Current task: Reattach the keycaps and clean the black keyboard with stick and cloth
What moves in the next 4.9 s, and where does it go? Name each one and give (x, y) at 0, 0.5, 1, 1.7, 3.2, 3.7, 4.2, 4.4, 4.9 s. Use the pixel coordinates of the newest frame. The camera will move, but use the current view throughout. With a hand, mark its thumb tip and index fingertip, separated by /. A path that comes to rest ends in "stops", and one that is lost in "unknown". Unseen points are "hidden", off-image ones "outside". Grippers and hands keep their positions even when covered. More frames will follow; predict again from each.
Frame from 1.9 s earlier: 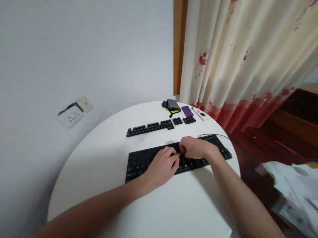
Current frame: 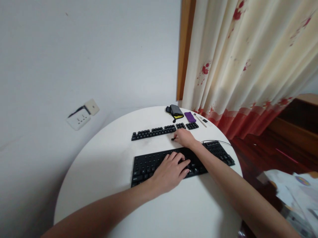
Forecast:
wide black keycap: (173, 139) (193, 152) (195, 158) hidden hidden hidden hidden hidden hidden
small black keycap: hidden hidden hidden hidden hidden (193, 130) (216, 151) (215, 152) (217, 154)
small black keycap: hidden hidden hidden hidden hidden (197, 132) (221, 148) (221, 150) (221, 152)
left hand: (189, 170)/(192, 161) (189, 169)/(192, 161) (189, 169)/(192, 161) (191, 174)/(195, 159) (190, 128)/(190, 128) (193, 131)/(193, 132) (217, 151)/(218, 152) (216, 151)/(217, 153) (219, 153)/(218, 154)
right hand: (175, 139)/(175, 138) (194, 152)/(193, 152) (197, 159)/(196, 162) (199, 162)/(195, 159) (195, 128)/(192, 128) (197, 132)/(195, 132) (222, 149)/(222, 150) (222, 151)/(221, 152) (222, 152)/(220, 153)

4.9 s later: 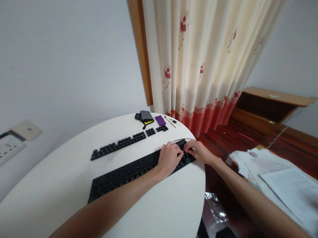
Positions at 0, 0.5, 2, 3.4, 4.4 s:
small black keycap: hidden hidden (163, 130) (188, 149) (187, 150)
small black keycap: hidden hidden (167, 129) (191, 144) (190, 148)
left hand: (183, 153)/(183, 154) (184, 155)/(184, 157) (164, 131)/(165, 131) (188, 149)/(189, 151) (188, 148)/(189, 151)
right hand: (186, 151)/(184, 153) (186, 152)/(185, 155) (169, 130)/(165, 129) (192, 146)/(189, 143) (194, 150)/(188, 150)

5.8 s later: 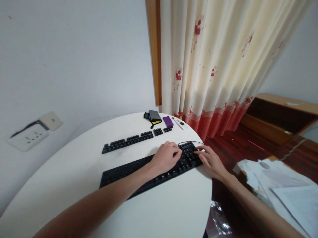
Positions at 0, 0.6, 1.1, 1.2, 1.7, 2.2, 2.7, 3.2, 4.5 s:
black keyboard: (159, 167) (160, 172) (165, 171) (168, 171) (171, 167) stops
black Tab keycap: (104, 152) (104, 152) (104, 152) (104, 152) (104, 152) (102, 157) (103, 165) (113, 180) (115, 185)
small black keycap: hidden hidden hidden hidden hidden (106, 153) (108, 162) (124, 172) (120, 183)
left hand: (182, 152)/(183, 157) (99, 184)/(105, 174) (96, 198)/(104, 200) (100, 201)/(107, 202) (102, 155)/(105, 152) (104, 159)/(107, 154) (101, 166)/(104, 166) (112, 184)/(118, 179) (116, 185)/(118, 185)
right hand: (200, 156)/(194, 154) (179, 159)/(175, 155) (155, 178)/(151, 166) (158, 178)/(154, 166) (146, 172)/(142, 164) (112, 156)/(107, 154) (110, 161)/(109, 165) (125, 172)/(125, 173) (121, 183)/(119, 189)

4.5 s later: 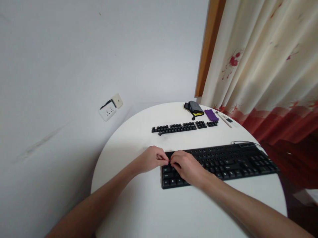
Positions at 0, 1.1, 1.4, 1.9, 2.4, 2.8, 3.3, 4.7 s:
small black keycap: (160, 134) (160, 134) (160, 134) (161, 132) (160, 137) (161, 138) (176, 147) (178, 162)
small black keycap: hidden hidden hidden (164, 132) (163, 137) (164, 138) (179, 147) (181, 160)
left hand: (168, 164)/(169, 164) (168, 153)/(166, 154) (161, 137)/(162, 133) (163, 134)/(165, 131) (163, 137)/(165, 136) (164, 140)/(166, 138) (179, 149)/(182, 146) (180, 164)/(181, 164)
right hand: (173, 163)/(171, 168) (174, 166)/(173, 170) (177, 162)/(171, 158) (178, 165)/(172, 160) (178, 164)/(172, 161) (179, 158)/(175, 159) (179, 149)/(181, 149) (183, 160)/(182, 163)

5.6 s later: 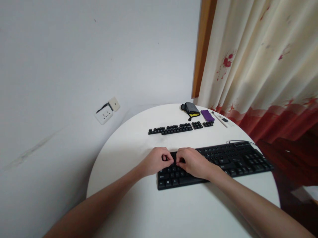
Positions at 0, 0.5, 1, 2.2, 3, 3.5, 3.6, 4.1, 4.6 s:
black keyboard: (216, 163) (216, 163) (216, 163) (208, 164) stops
small black keycap: hidden hidden hidden (163, 133) (164, 134) (162, 139) (162, 138) (167, 142) (172, 152)
small black keycap: hidden hidden hidden (167, 133) (167, 133) (165, 139) (165, 139) (170, 143) (178, 152)
left hand: (173, 162)/(174, 164) (171, 162)/(172, 165) (174, 158)/(175, 160) (171, 159)/(174, 146) (165, 137)/(168, 133) (164, 141)/(166, 138) (163, 140)/(165, 135) (170, 145)/(171, 142) (177, 156)/(178, 153)
right hand: (179, 164)/(178, 166) (179, 165)/(179, 168) (179, 164)/(180, 167) (185, 146)/(186, 152) (185, 146)/(186, 152) (185, 146)/(186, 152) (185, 146)/(186, 151) (181, 148)/(179, 146) (181, 154)/(178, 153)

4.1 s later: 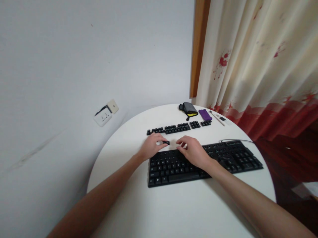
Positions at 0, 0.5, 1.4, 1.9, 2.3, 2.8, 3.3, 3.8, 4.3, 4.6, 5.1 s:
small black keycap: (164, 142) (169, 152) (173, 160) (173, 162) (172, 162) (172, 163) hidden hidden hidden hidden hidden
small black keycap: (168, 143) (175, 152) (177, 159) (177, 160) (177, 159) (177, 160) (178, 161) hidden hidden hidden hidden
left hand: (168, 145)/(169, 142) (174, 156)/(175, 152) (175, 160)/(175, 161) (175, 163)/(174, 164) (172, 164)/(175, 164) (172, 165)/(173, 165) (173, 162)/(173, 165) (168, 137)/(170, 136) (169, 135)/(171, 132) (168, 135)/(170, 133) (170, 136)/(172, 134)
right hand: (178, 147)/(176, 145) (178, 154)/(175, 153) (179, 159)/(179, 162) (180, 160)/(179, 162) (179, 159)/(179, 162) (183, 162)/(178, 164) (186, 161)/(178, 164) (185, 147)/(179, 149) stops

